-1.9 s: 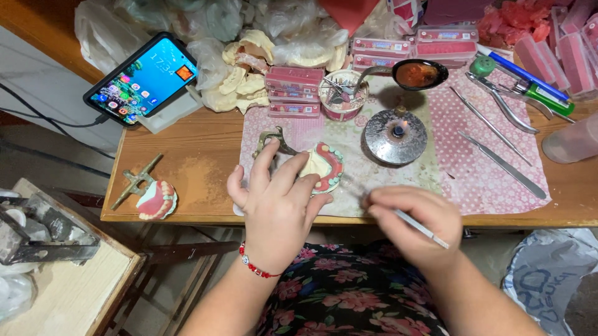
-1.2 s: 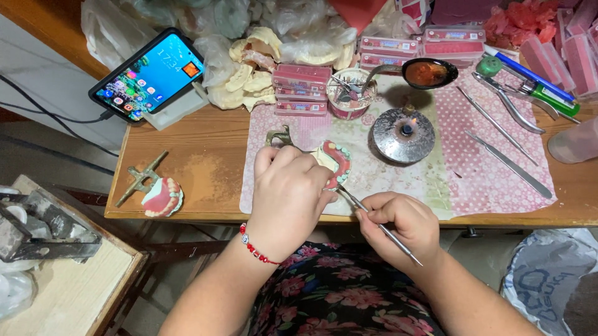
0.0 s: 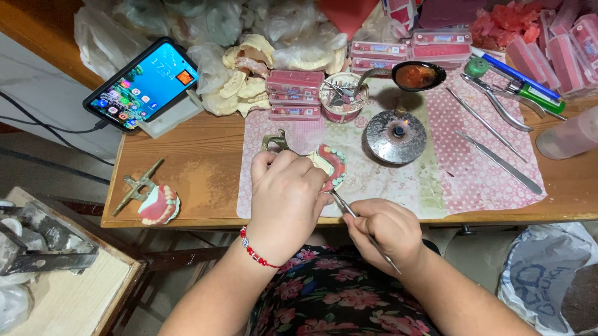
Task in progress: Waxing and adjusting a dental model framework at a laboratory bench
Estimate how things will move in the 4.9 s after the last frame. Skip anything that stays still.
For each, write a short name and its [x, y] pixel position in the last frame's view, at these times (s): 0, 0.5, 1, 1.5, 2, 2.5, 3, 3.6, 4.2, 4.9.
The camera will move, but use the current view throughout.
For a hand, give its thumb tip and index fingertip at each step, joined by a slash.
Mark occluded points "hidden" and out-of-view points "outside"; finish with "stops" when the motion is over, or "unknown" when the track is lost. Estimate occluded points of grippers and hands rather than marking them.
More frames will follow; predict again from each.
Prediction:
wax denture model on brass articulator frame: [317, 163] [318, 164] [316, 164] [316, 164] [317, 163] [316, 163] [315, 163] [296, 161] [301, 167] [302, 171]
metal wax spatula: [366, 232] [366, 228] [372, 229] [370, 225] [363, 229] [358, 230] [365, 229] [349, 196] [431, 178] [481, 81]
left hand: [330, 201]/[322, 186] [329, 199]/[320, 187] [329, 200]/[319, 187] [329, 201]/[319, 188] [328, 203]/[319, 187] [328, 203]/[319, 185] [324, 203]/[318, 183] [316, 201]/[305, 187] [311, 201]/[302, 190] [292, 203]/[251, 128]
right hand: [347, 214]/[357, 229] [346, 206]/[357, 223] [348, 214]/[363, 226] [348, 209]/[362, 221] [344, 211]/[355, 226] [341, 210]/[349, 228] [341, 211]/[353, 223] [325, 182]/[328, 176] [395, 141]/[411, 152] [452, 63]/[463, 61]

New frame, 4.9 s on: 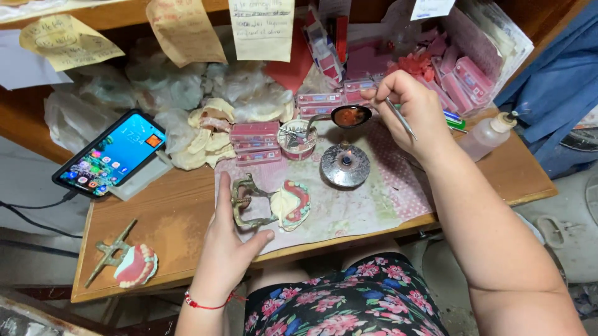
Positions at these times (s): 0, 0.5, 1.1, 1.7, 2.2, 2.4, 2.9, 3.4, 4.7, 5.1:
wax denture model on brass articulator frame: [275, 203] [277, 204] [285, 194] [281, 194] [276, 198] [273, 199] [275, 200] [279, 200] [291, 208] [286, 208]
metal wax spatula: [396, 112] [416, 119] [405, 178] [399, 173] stops
flat steel scalpel: [435, 174] [435, 174] [435, 174] [435, 174] [435, 174] [435, 174] [435, 174] [435, 174] [441, 169] [359, 213]
translucent plastic alcohol torch bottle: [486, 136] [486, 136] [486, 136] [482, 141] [344, 221] [348, 218] [348, 217] [351, 217] [504, 149] [504, 149]
left hand: [270, 234]/[224, 173] [267, 227]/[250, 198] [276, 217]/[244, 191] [281, 223]/[244, 204] [279, 228]/[240, 207] [279, 229]/[237, 208] [282, 230]/[240, 208] [282, 230]/[242, 208] [297, 230]/[267, 204] [292, 231]/[265, 222]
right hand: [374, 102]/[381, 100] [423, 121]/[412, 98] [396, 175]/[386, 168] [459, 149]/[501, 133] [332, 242]/[349, 203] [334, 240]/[353, 202] [333, 237]/[354, 202] [339, 237]/[356, 202] [455, 177]/[446, 166] [377, 225]/[364, 212]

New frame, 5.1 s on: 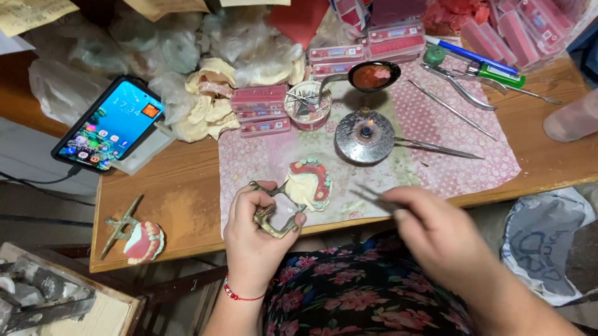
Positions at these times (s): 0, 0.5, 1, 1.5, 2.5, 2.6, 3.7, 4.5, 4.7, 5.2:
wax denture model on brass articulator frame: [294, 192] [293, 194] [293, 194] [293, 194] [292, 194] [292, 194] [279, 194] [269, 172] [267, 167] [273, 169]
flat steel scalpel: [378, 199] [342, 204] [338, 197] [338, 195] [338, 197] [338, 197] [564, 216] outside outside [439, 121]
left hand: [301, 217]/[270, 208] [300, 217]/[267, 208] [298, 217]/[266, 208] [298, 217]/[266, 209] [297, 218]/[266, 208] [296, 219]/[266, 208] [286, 225]/[253, 200] unknown
right hand: [399, 214]/[385, 197] [357, 215]/[347, 205] [354, 213]/[346, 202] [355, 211]/[346, 201] [354, 212]/[348, 199] [353, 212]/[347, 198] [547, 210]/[561, 196] outside outside [462, 131]/[452, 121]

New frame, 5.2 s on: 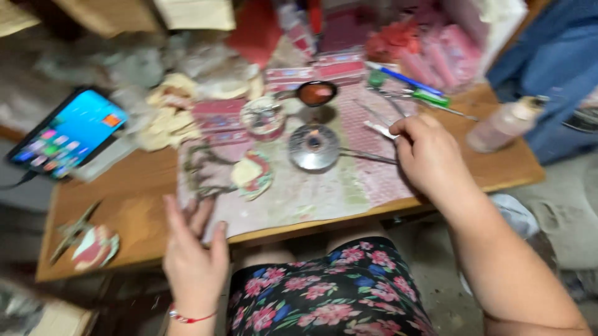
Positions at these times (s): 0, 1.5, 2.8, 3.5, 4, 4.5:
flat steel scalpel: [383, 131] [396, 142] stops
red and black wire cutters: hidden hidden hidden [351, 251] [330, 248] [241, 213]
loop of steel wire: hidden hidden [208, 314] [215, 308] outside [151, 307]
wooden drawer of hand tools: hidden [402, 233] [400, 296] stops
left hand: [220, 224]/[168, 197] [184, 313]/[181, 299] outside outside outside outside
right hand: [402, 140]/[394, 131] [410, 248]/[406, 242] unknown

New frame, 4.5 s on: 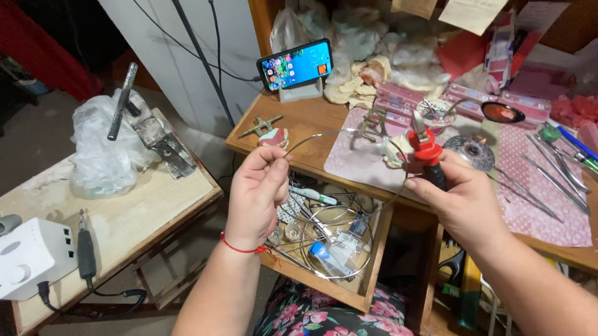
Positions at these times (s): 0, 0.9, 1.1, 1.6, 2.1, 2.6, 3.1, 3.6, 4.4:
red and black wire cutters: [425, 150] [479, 143] [474, 145] [454, 178] [411, 181] [387, 194] [389, 191] [428, 182] [416, 203]
loop of steel wire: [341, 173] [379, 190] [379, 190] [420, 219] [343, 236] [316, 251] [358, 240] [369, 212] [368, 226]
left hand: [282, 163]/[285, 159] [309, 190]/[311, 183] [312, 190]/[317, 180] [421, 287]/[416, 255] [284, 216]/[295, 225] [300, 215]/[317, 221] [310, 201]/[316, 185] [319, 190]/[324, 179] [328, 227]/[336, 233]
right hand: [409, 184]/[408, 168] [448, 172]/[448, 161] [447, 177]/[446, 162] [425, 205]/[420, 193] [401, 213]/[396, 201] [379, 221]/[378, 214] [387, 216]/[378, 216] [400, 213]/[403, 206] [401, 219]/[402, 212]

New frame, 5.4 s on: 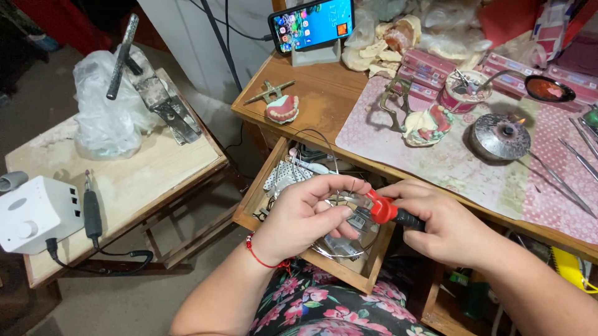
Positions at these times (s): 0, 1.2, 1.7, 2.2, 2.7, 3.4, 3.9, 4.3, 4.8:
red and black wire cutters: [381, 208] [378, 205] [377, 205] [373, 233] [369, 245] [589, 288] [566, 283] [576, 273] hidden
loop of steel wire: [331, 177] [333, 173] [333, 172] [336, 182] [329, 196] [341, 207] [345, 198] [345, 198] hidden
wooden drawer of wires and small supplies: [316, 217] [316, 217] [316, 217] [316, 217] [316, 217] [316, 217] [316, 217] [353, 174] [388, 133]
wooden drawer of hand tools: [509, 294] [509, 294] [509, 294] [509, 294] [509, 294] [509, 294] [509, 294] [523, 285] [540, 243]
left hand: [350, 210]/[362, 187] [346, 208]/[360, 182] [345, 209]/[360, 183] [352, 230]/[350, 235] [341, 244]/[345, 245] [330, 248]/[321, 245] [300, 242]/[287, 257] unknown
right hand: [412, 235]/[375, 217] [403, 225]/[383, 222] [402, 226]/[383, 224] [395, 229]/[370, 204] [383, 234]/[377, 219] [589, 328]/[587, 280] [533, 302]/[588, 292] outside/[569, 305] [538, 245]/[574, 263]

